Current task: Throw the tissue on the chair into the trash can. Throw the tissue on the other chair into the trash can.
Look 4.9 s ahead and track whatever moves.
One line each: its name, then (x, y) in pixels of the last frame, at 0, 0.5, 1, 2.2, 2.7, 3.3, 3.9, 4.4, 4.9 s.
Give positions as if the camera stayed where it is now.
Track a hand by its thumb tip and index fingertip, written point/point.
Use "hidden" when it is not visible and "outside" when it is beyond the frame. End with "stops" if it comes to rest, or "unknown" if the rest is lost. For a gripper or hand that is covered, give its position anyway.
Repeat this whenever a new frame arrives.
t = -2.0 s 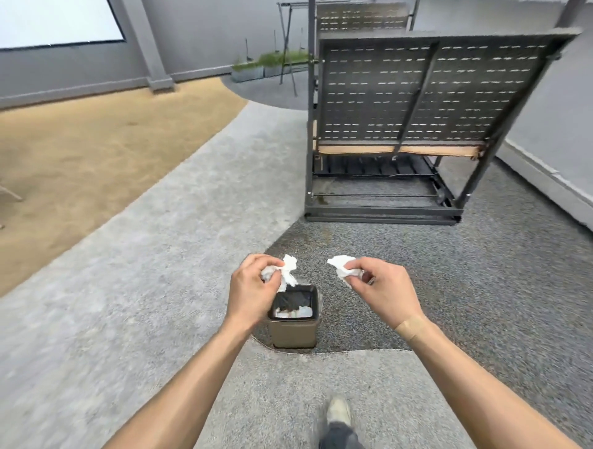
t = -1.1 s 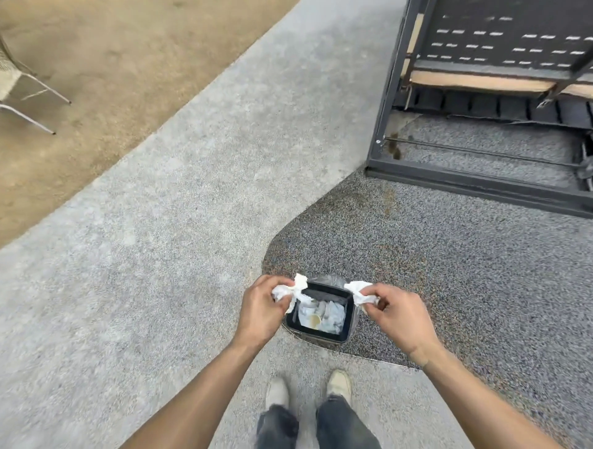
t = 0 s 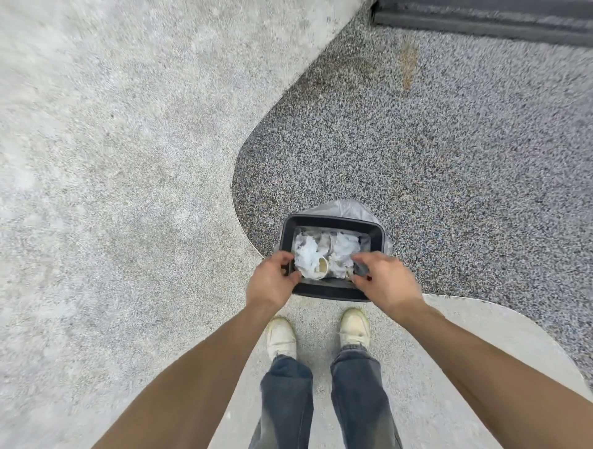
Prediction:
left hand: (300, 273)/(292, 256) (148, 348)/(137, 236) unknown
right hand: (353, 275)/(354, 254) (303, 290)/(315, 152) unknown

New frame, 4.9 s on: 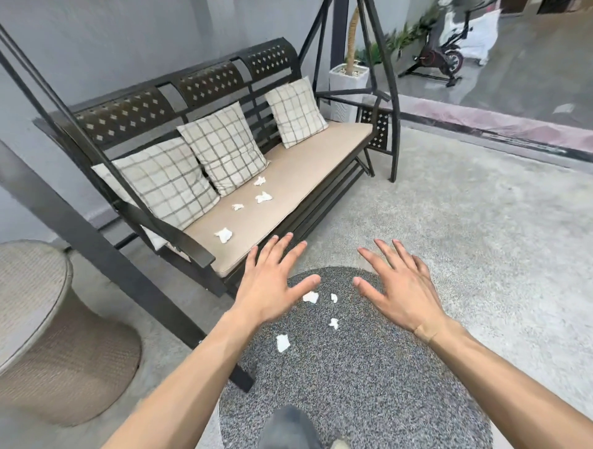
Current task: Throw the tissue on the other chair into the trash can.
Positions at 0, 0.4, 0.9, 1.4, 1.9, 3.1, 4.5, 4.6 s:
crumpled white tissue: (223, 235) (223, 235) (223, 235) (223, 235) (223, 235) (223, 235) (242, 205) (242, 205)
left hand: (317, 273)/(303, 237) (308, 203)/(298, 183) (284, 153)/(276, 144) (274, 131)/(259, 127) (259, 132)/(240, 134) (228, 219)/(214, 216) (239, 206)/(242, 206) (239, 206)/(242, 206)
right hand: (356, 275)/(362, 243) (339, 206)/(343, 187) (308, 156)/(311, 145) (293, 133)/(288, 125) (277, 134)/(267, 131) (264, 188)/(256, 185) (264, 185)/(263, 186) (264, 185)/(264, 186)

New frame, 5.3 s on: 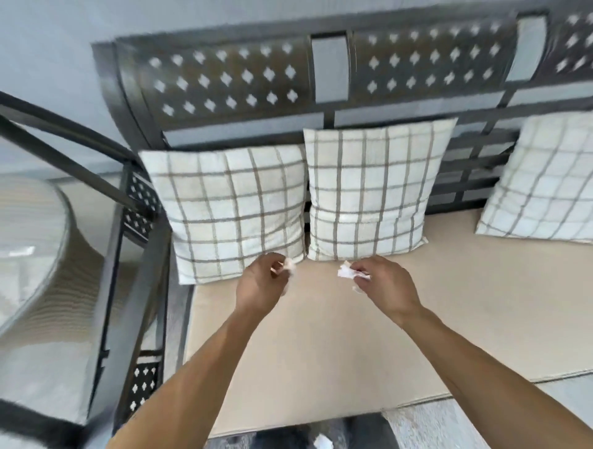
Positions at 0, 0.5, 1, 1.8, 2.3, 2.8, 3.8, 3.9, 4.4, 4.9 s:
crumpled white tissue: (286, 268) (228, 297) outside hidden hidden hidden hidden hidden hidden hidden
small crumpled white tissue: (288, 266) (233, 288) outside hidden hidden hidden hidden hidden hidden hidden
crumpled white tissue: (353, 273) (316, 274) (328, 435) hidden hidden hidden hidden hidden hidden hidden
crumpled white tissue: (347, 270) (306, 271) (313, 434) hidden hidden hidden hidden hidden hidden hidden
left hand: (286, 269)/(288, 266) (232, 300)/(230, 289) outside unknown
right hand: (359, 276)/(351, 269) (327, 278)/(316, 271) (345, 433)/(332, 438) unknown

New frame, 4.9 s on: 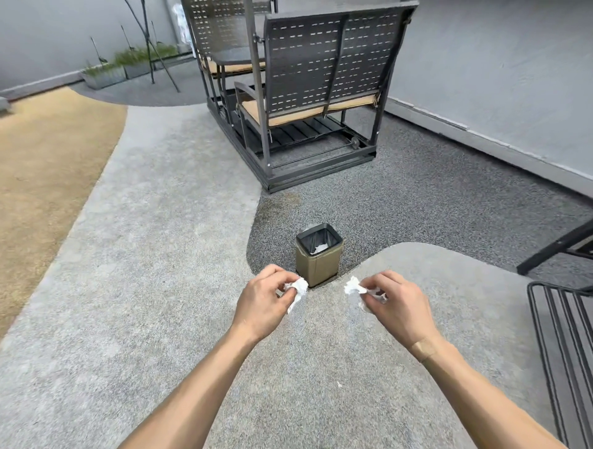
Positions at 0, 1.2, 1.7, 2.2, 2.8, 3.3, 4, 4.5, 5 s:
crumpled white tissue: (298, 289) (300, 159) (318, 142) (313, 171) (309, 227) (313, 235) hidden hidden hidden
small crumpled white tissue: (300, 285) (301, 159) (319, 141) (314, 170) (310, 226) hidden hidden hidden hidden
crumpled white tissue: (357, 289) (329, 160) (340, 142) (333, 174) (325, 226) hidden hidden hidden hidden
crumpled white tissue: (352, 286) (327, 159) (338, 141) (331, 173) (324, 225) hidden hidden hidden hidden
left hand: (297, 285)/(302, 280) (300, 158)/(302, 157) (317, 142)/(318, 139) (312, 171)/(312, 170) (307, 228)/(308, 226) (310, 235)/(308, 233) (326, 153)/(322, 150) (335, 104)/(332, 94) (358, 107)/(365, 99)
right hand: (364, 294)/(361, 287) (332, 162)/(331, 159) (343, 143)/(342, 141) (335, 175)/(333, 173) (328, 225)/(326, 225) (326, 233)/(326, 231) (336, 152)/(339, 149) (352, 104)/(361, 97) (376, 116)/(394, 111)

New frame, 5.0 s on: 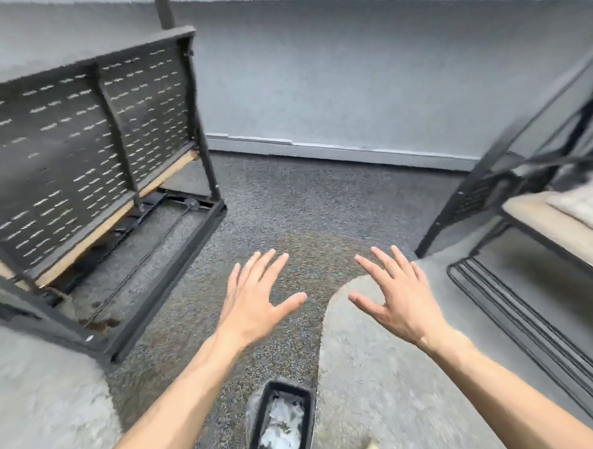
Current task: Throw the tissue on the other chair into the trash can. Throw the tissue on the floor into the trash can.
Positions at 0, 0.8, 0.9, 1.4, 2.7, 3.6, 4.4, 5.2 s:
left hand: (308, 294)/(291, 252) outside outside unknown
right hand: (358, 297)/(364, 258) outside outside unknown

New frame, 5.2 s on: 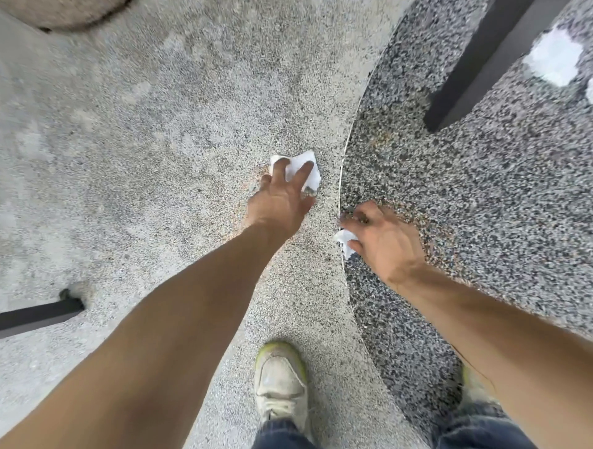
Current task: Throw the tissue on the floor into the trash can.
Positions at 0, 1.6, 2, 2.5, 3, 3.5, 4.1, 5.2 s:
white tissue piece: (298, 171) (541, 39) (536, 51) (568, 61) outside hidden hidden hidden
white tissue piece: (554, 56) (554, 56) (564, 57) outside hidden hidden hidden hidden
small white tissue scrap: (347, 243) outside (581, 108) outside hidden hidden hidden hidden
small white tissue scrap: (589, 91) (589, 91) outside outside hidden hidden hidden hidden
left hand: (309, 197)/(304, 164) (549, 75)/(589, 19) (545, 68)/(550, 56) (574, 59)/(583, 43) unknown
right hand: (357, 243)/(344, 222) outside outside outside unknown

